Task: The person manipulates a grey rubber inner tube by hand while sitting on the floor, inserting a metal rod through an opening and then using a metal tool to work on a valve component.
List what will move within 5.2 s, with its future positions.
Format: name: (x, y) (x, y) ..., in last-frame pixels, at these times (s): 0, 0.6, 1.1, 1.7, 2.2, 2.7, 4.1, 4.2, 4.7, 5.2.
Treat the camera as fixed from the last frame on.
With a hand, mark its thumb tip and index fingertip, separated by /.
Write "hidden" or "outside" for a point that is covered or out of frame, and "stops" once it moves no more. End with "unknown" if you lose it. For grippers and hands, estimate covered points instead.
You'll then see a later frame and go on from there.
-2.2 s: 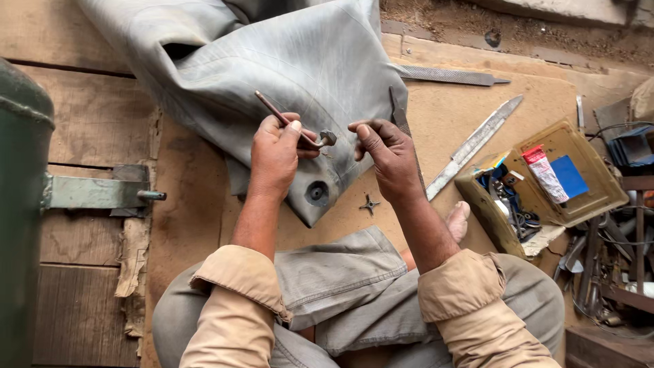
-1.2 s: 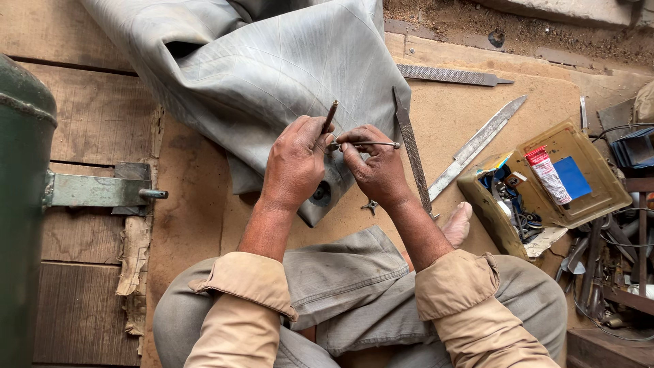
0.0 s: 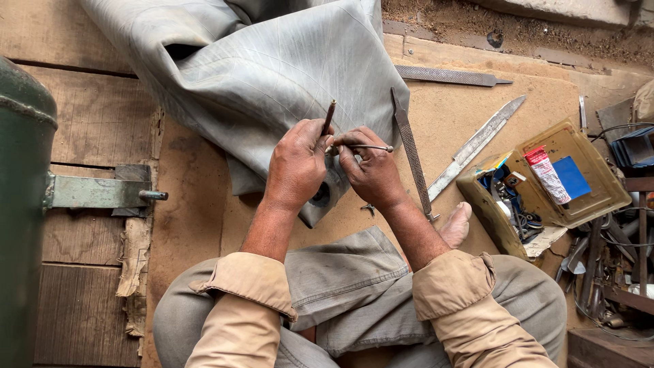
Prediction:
bent metal valve stem: (327, 123) (326, 122) (324, 121) (321, 119) (318, 118) (319, 118) (321, 120) (321, 119) (333, 132) (341, 138)
thin metal rod with bent end: (365, 146) (361, 151) (367, 143) (367, 158) (366, 163) (365, 162) (367, 160) (367, 159) (371, 158) (368, 152)

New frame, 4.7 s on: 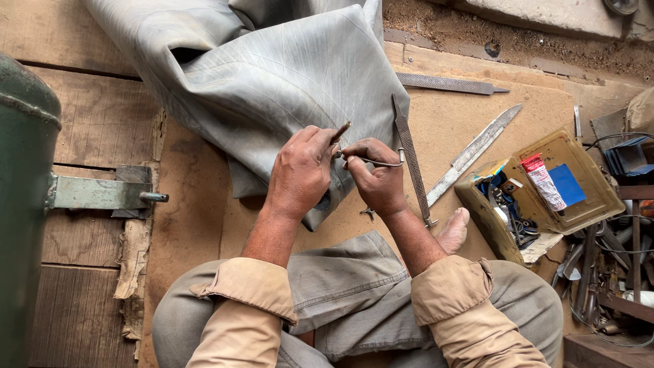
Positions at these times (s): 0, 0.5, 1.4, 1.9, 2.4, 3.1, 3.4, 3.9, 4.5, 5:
bent metal valve stem: (336, 136) (344, 142) (345, 149) (346, 148) (334, 148) (324, 147) (315, 145) (311, 145) (307, 144) (302, 141)
thin metal rod with bent end: (373, 162) (370, 156) (375, 149) (375, 147) (375, 143) stops
left hand: (334, 144)/(336, 135) (334, 148)/(344, 138) (331, 146)/(340, 136) (332, 147)/(343, 134) (333, 143)/(338, 136) (328, 143)/(335, 136) (324, 141)/(328, 134) (323, 141)/(326, 136) (321, 140)/(326, 137) (316, 139)/(324, 136)

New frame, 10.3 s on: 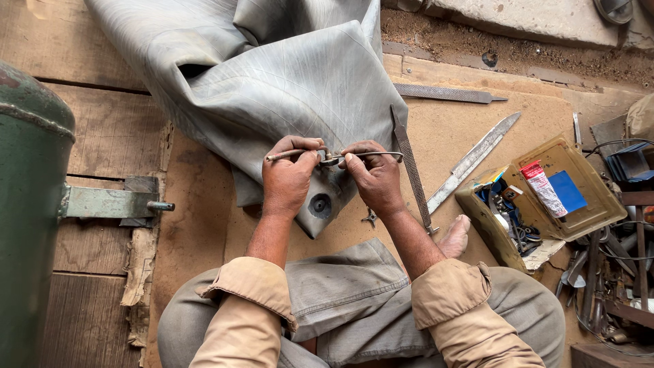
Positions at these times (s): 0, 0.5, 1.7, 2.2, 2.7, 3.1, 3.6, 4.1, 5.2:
bent metal valve stem: (295, 152) (299, 154) (305, 155) (305, 156) (304, 155) (303, 156) (296, 154) (292, 153) (288, 139)
thin metal rod with bent end: (372, 153) (372, 155) (369, 157) (369, 158) (369, 157) (369, 156) (372, 153) (374, 151) (368, 116)
left hand: (315, 153)/(318, 147) (316, 152)/(321, 147) (317, 152)/(322, 147) (316, 153)/(321, 148) (316, 153)/(321, 148) (316, 153)/(321, 147) (314, 152)/(319, 146) (311, 151)/(314, 146) (301, 138)/(300, 130)
right hand: (348, 156)/(344, 157) (348, 156)/(343, 158) (345, 158)/(341, 157) (345, 158)/(342, 157) (345, 158)/(342, 156) (346, 158)/(342, 157) (348, 156)/(345, 156) (352, 154)/(347, 152) (369, 142)/(372, 136)

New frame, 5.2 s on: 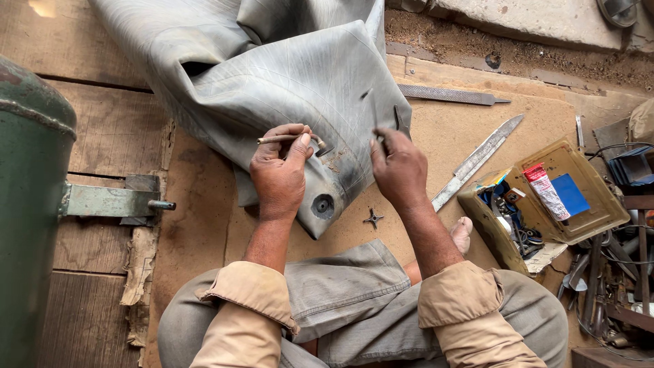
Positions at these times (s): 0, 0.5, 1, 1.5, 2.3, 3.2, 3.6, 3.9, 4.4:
bent metal valve stem: (291, 137) (290, 134) (300, 140) (313, 155) hidden (278, 158) (276, 146) (277, 141) (274, 138)
thin metal rod with bent end: (372, 114) (353, 138) (354, 136) (356, 135) (356, 135) (356, 135) (356, 135) (356, 135) (348, 141)
left hand: (305, 136)/(303, 128) (306, 132)/(299, 127) (316, 139)/(312, 138) (334, 159)/(327, 158) (364, 158)/(358, 159) (294, 154)/(291, 155) (295, 145)/(293, 147) (294, 143)/(293, 143) (283, 133)/(285, 135)
right hand: (372, 141)/(376, 135) (375, 144)/(374, 142) (378, 145)/(394, 116) (557, 310)/(571, 294) outside outside outside outside (369, 155)/(372, 143)

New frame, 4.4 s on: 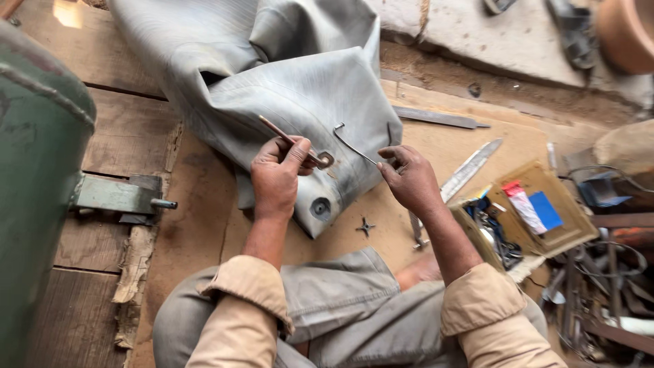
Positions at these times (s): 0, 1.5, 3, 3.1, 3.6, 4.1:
bent metal valve stem: (293, 142) (306, 145) (316, 144) stops
thin metal rod with bent end: (356, 150) (369, 169) stops
left hand: (302, 137)/(303, 139) (312, 142)/(315, 143) (325, 152)/(315, 158) stops
right hand: (377, 162)/(380, 151) (349, 173)/(344, 166) stops

